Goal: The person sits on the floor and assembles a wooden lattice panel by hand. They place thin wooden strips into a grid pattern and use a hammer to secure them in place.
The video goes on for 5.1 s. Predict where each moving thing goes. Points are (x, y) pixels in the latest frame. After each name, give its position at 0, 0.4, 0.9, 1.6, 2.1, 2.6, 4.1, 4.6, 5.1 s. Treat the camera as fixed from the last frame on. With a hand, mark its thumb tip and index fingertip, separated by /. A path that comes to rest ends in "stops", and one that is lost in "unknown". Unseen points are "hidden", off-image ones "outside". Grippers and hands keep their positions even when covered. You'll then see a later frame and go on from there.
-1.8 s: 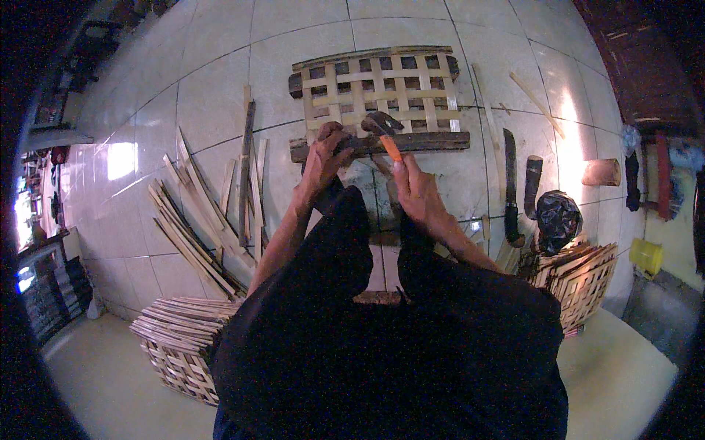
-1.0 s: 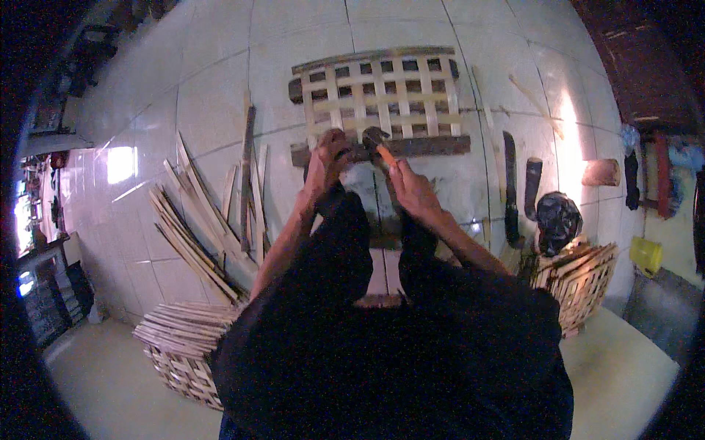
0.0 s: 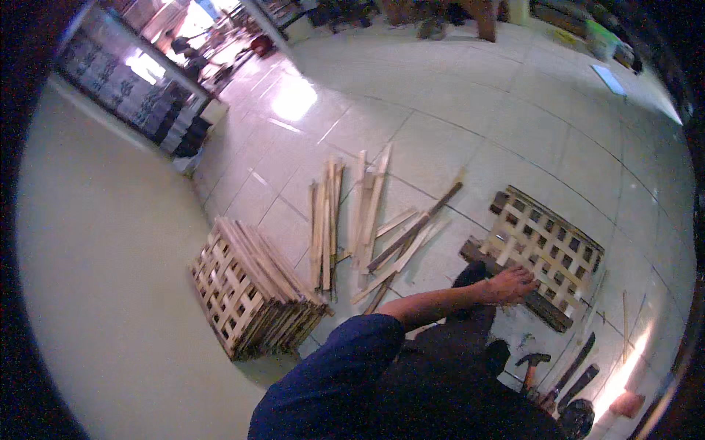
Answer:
woven bamboo lattice panel: (540, 249) (540, 249) (549, 253) (549, 250) (547, 247) (554, 226) (529, 260) stops
claw hammer with orange handle: (530, 377) (535, 375) (535, 375) (535, 375) (535, 375) (535, 375) (534, 374) (580, 349) (583, 268)
machete with dark handle: (573, 367) (573, 367) (534, 359) (534, 348) (515, 324) (556, 371) (554, 388) stops
left hand: (520, 296)/(529, 284) (532, 295)/(540, 285) (534, 297)/(540, 281) (536, 293)/(542, 281) (519, 271)/(531, 256) (529, 207)/(545, 199) (543, 226)/(550, 213) (541, 235)/(551, 218) (545, 248)/(553, 225)
right hand: (546, 376)/(551, 376) (550, 393)/(556, 392) (491, 394)/(503, 395) (496, 378)/(507, 380) (490, 366)/(500, 359) (516, 401)/(530, 401) (523, 374)/(534, 366) (568, 348)/(572, 344) (575, 280)/(583, 267)

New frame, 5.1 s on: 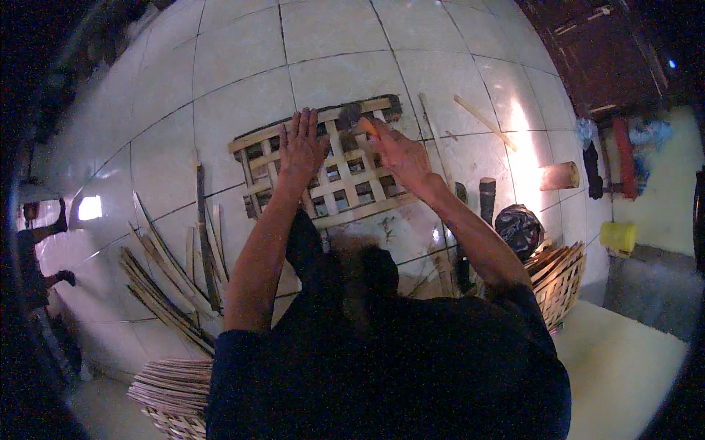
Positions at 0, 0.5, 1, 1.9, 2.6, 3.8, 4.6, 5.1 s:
claw hammer with orange handle: (372, 131) (392, 119) (398, 115) (357, 114) (310, 124) (296, 122) (207, 128) (237, 125)
left hand: (325, 138)/(314, 111) (326, 137)/(314, 110) (326, 137)/(313, 112) (328, 143)/(314, 116) (283, 153)/(266, 132) (287, 156)/(270, 132) (244, 140)/(245, 131) (252, 139)/(249, 128)
right hand: (379, 143)/(377, 124) (387, 123)/(391, 116) (393, 121)/(398, 121) (357, 120)/(362, 107) (323, 127)/(327, 120) (309, 125)/(307, 107) (234, 126)/(228, 112) (260, 126)/(257, 109)

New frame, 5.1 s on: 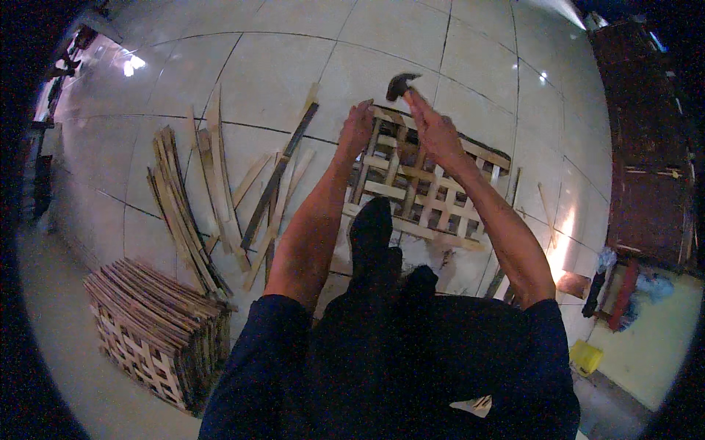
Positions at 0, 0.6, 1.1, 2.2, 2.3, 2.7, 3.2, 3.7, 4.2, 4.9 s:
woven bamboo lattice panel: (427, 179) (430, 176) (433, 175) (456, 152) (452, 156) (446, 177) (491, 139) (436, 158) (430, 168) (413, 169)
claw hammer with orange handle: (412, 102) (499, 256) (484, 283) stops
left hand: (375, 113)/(374, 102) (370, 118)/(356, 111) (375, 138)/(369, 136) (411, 103)/(403, 109) (406, 108)/(397, 113) (396, 125)/(390, 125) (388, 82)/(442, 94) (362, 169)/(368, 161) (380, 150)/(389, 149) (358, 155)/(372, 157)
right hand: (413, 114)/(413, 96) (495, 252)/(499, 242) (480, 244)/(483, 239) (513, 215)/(513, 213) (507, 216)/(507, 213) (493, 236)/(492, 235) (518, 214)/(531, 205) (480, 247)/(490, 234) (474, 237)/(460, 242) (465, 222)/(452, 239)

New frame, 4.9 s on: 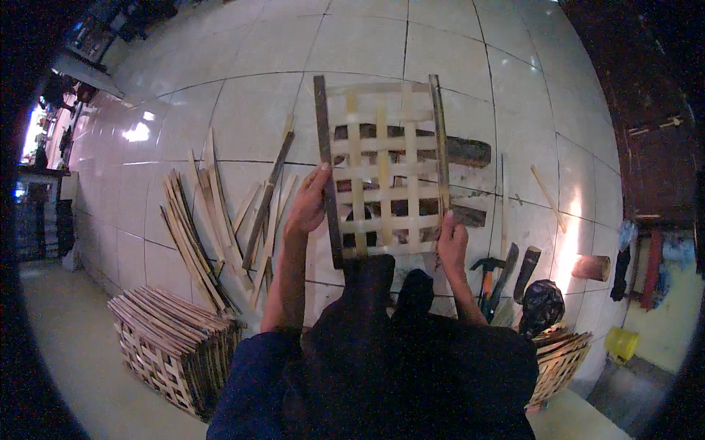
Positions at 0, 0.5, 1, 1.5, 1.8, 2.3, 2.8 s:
woven bamboo lattice panel: (383, 170) (442, 131) (423, 135) (407, 186) (408, 186) (408, 189) (384, 157)
left hand: (326, 167)/(342, 167) (352, 160)/(375, 157) (355, 90)/(364, 102) (355, 146)/(359, 154) (356, 144)/(361, 152) (354, 148)/(355, 158) (322, 128)/(329, 139)
right hand: (448, 214)/(440, 234) (462, 209)/(440, 205) (448, 180)/(451, 172) (395, 172)/(406, 151) (379, 171)/(388, 151) (376, 172)/(385, 155) (483, 263)/(497, 253)

